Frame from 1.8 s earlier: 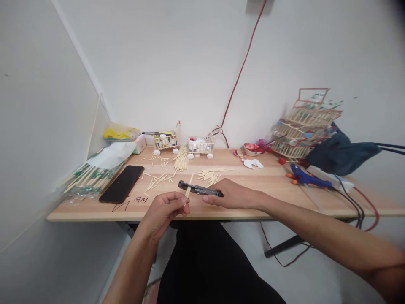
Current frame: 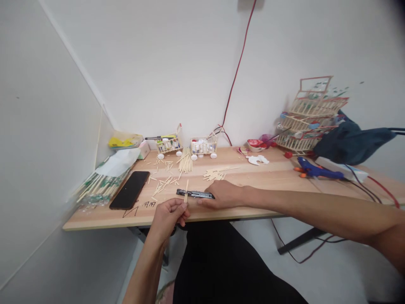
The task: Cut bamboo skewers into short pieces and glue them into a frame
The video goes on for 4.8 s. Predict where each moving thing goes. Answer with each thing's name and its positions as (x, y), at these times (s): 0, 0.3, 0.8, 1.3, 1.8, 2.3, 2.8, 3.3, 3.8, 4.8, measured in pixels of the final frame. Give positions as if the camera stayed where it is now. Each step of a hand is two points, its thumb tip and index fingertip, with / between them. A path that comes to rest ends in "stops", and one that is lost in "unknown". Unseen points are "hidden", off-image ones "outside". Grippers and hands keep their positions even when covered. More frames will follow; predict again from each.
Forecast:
black hand cutter: (197, 194) (198, 194) (198, 194) (200, 196) (199, 196) (198, 196) (197, 196) (199, 191) (219, 162) (209, 155)
short bamboo measuring piece: (185, 199) (186, 199) (185, 199) (186, 200) (187, 200) (186, 201) (186, 201) (183, 202) (193, 192) (210, 173)
short bamboo stick: (187, 193) (188, 193) (187, 192) (188, 194) (188, 194) (187, 194) (187, 194) (185, 201) (194, 191) (209, 173)
right hand: (199, 203)/(211, 202) (199, 207)/(215, 204) (200, 205)/(213, 202) (203, 203)/(213, 202) (203, 202)/(212, 203) (201, 203)/(212, 202) (201, 204)/(211, 202) (201, 199)/(213, 199) (218, 170)/(228, 182) (207, 168)/(206, 171)

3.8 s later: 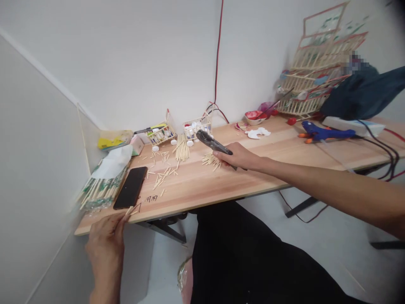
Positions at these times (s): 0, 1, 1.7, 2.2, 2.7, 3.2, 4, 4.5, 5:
black hand cutter: (214, 145) (202, 139) (202, 140) (207, 132) (236, 109) (228, 112) (256, 101) (251, 103) (243, 109)
short bamboo measuring piece: (191, 180) (206, 159) (208, 159) (208, 144) (222, 121) (219, 126) (239, 113) (235, 117) (230, 121)
short bamboo stick: (192, 180) (205, 159) (206, 159) (191, 160) (200, 152) (207, 144) hidden hidden hidden
right hand: (213, 154)/(226, 164) (202, 153)/(202, 156) (203, 152)/(206, 157) (206, 143)/(206, 149) (226, 115)/(222, 120) (221, 122)/(217, 127) (242, 105)/(240, 109) (237, 109)/(235, 113) (231, 115)/(230, 119)

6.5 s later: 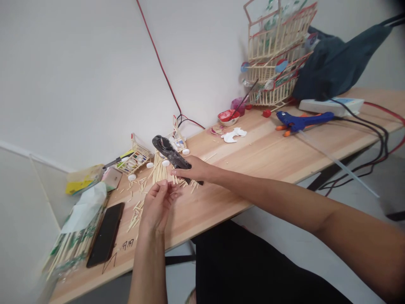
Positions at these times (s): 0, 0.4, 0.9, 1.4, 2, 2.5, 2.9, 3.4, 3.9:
black hand cutter: (173, 156) (177, 151) (188, 141) (189, 140) (192, 139) (195, 138) (196, 136) (188, 142) (188, 140)
short bamboo measuring piece: (173, 177) (176, 169) (182, 158) (184, 158) (187, 154) (190, 152) (190, 151) (183, 159) (178, 157)
pile of bamboo offcuts: (135, 215) (135, 215) (135, 215) (132, 197) (130, 197) (128, 196) (125, 200) stops
left hand: (170, 181)/(170, 184) (161, 190)/(156, 189) (138, 211)/(133, 203) (143, 199)/(146, 193) (148, 183)/(148, 180) (127, 184)/(125, 181) (105, 191)/(109, 186) (180, 162)/(178, 160) (182, 163)/(178, 163)
right hand: (171, 173)/(179, 175) (172, 167)/(178, 170) (178, 152)/(181, 156) (181, 152)/(183, 155) (184, 149)/(185, 152) (186, 146)/(189, 151) (188, 145)/(188, 147) (181, 154)/(183, 156) (182, 152)/(183, 156)

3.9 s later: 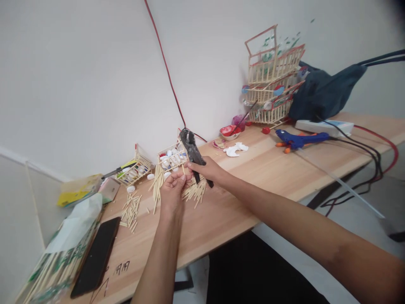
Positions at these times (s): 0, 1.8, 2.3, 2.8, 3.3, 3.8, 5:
black hand cutter: (194, 153) (207, 144) (206, 145) (191, 158) (179, 175) (177, 180) (185, 162)
short bamboo measuring piece: (184, 170) (197, 156) (196, 157) (188, 175) hidden hidden (183, 182)
long bamboo skewer: hidden hidden (145, 176) (158, 187) (172, 189) (170, 190) (174, 169)
right hand: (187, 165)/(188, 168) (196, 151)/(198, 156) (196, 152)/(198, 158) (186, 172)/(188, 178) (184, 191)/(189, 192) (183, 196)/(184, 198) (182, 178)/(181, 174)

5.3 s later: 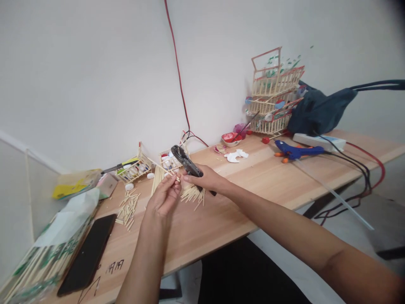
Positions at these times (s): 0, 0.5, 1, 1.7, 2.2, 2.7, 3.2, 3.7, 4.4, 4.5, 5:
black hand cutter: (188, 164) (185, 170) (184, 172) (186, 170) (184, 171) (188, 165) (188, 165) (189, 163) (196, 158) (199, 156) (191, 161)
short bamboo measuring piece: (178, 179) hidden hidden hidden hidden hidden hidden hidden (187, 174) (184, 173) (189, 178)
long bamboo skewer: (163, 168) (163, 170) (163, 171) (181, 173) (181, 174) (185, 163) (185, 162) (186, 162) (183, 156) (180, 157) (186, 158)
left hand: (179, 176)/(176, 174) (180, 177)/(178, 173) (183, 180)/(180, 177) (197, 191)/(194, 190) (196, 191)/(195, 191) (198, 185)/(195, 188) (198, 184)/(194, 188) (199, 185)/(198, 187) (193, 182)/(192, 179) (191, 182)/(191, 178) (195, 182)/(195, 184)
right hand: (184, 178)/(183, 175) (183, 184)/(182, 177) (184, 185)/(185, 180) (189, 181)/(189, 181) (187, 183)/(189, 183) (191, 175)/(191, 176) (189, 177)/(191, 177) (190, 174)/(190, 174) (191, 166)/(191, 168) (191, 165)/(190, 166) (189, 172)/(191, 173)

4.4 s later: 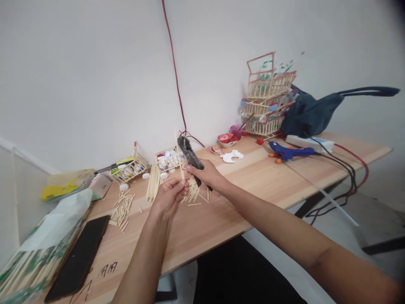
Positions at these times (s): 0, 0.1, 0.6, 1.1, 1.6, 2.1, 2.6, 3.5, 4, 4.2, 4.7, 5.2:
black hand cutter: (192, 158) (195, 157) (187, 161) (195, 157) (196, 155) (190, 158) (186, 162) (181, 192) (181, 194) (181, 195) (180, 202) (169, 213)
short bamboo measuring piece: (183, 174) (180, 173) (185, 178) (189, 174) (188, 173) (186, 179) (182, 173) (164, 198) (165, 201) (165, 202) (163, 210) (152, 221)
long bamboo skewer: (179, 156) (176, 157) (182, 158) (188, 159) (189, 157) (186, 155) (182, 156) (166, 173) (168, 176) (168, 179) (167, 187) (156, 196)
left hand: (189, 182)/(188, 179) (187, 182)/(187, 178) (191, 182)/(191, 184) (193, 182)/(194, 179) (190, 180)/(192, 183) (186, 175)/(186, 176) (187, 180)/(185, 182) (166, 201)/(169, 201) (167, 203)/(169, 204) (168, 206)/(168, 208) (167, 211)/(167, 214) (155, 225)/(158, 225)
right hand: (187, 167)/(187, 168) (187, 165)/(186, 166) (185, 172)/(187, 173) (186, 166)/(192, 172) (187, 164)/(192, 171) (186, 169)/(190, 173) (186, 171)/(187, 174) (178, 204)/(197, 206) (179, 206)/(196, 207) (180, 206)/(196, 207) (178, 211)/(192, 212) (166, 224)/(182, 222)

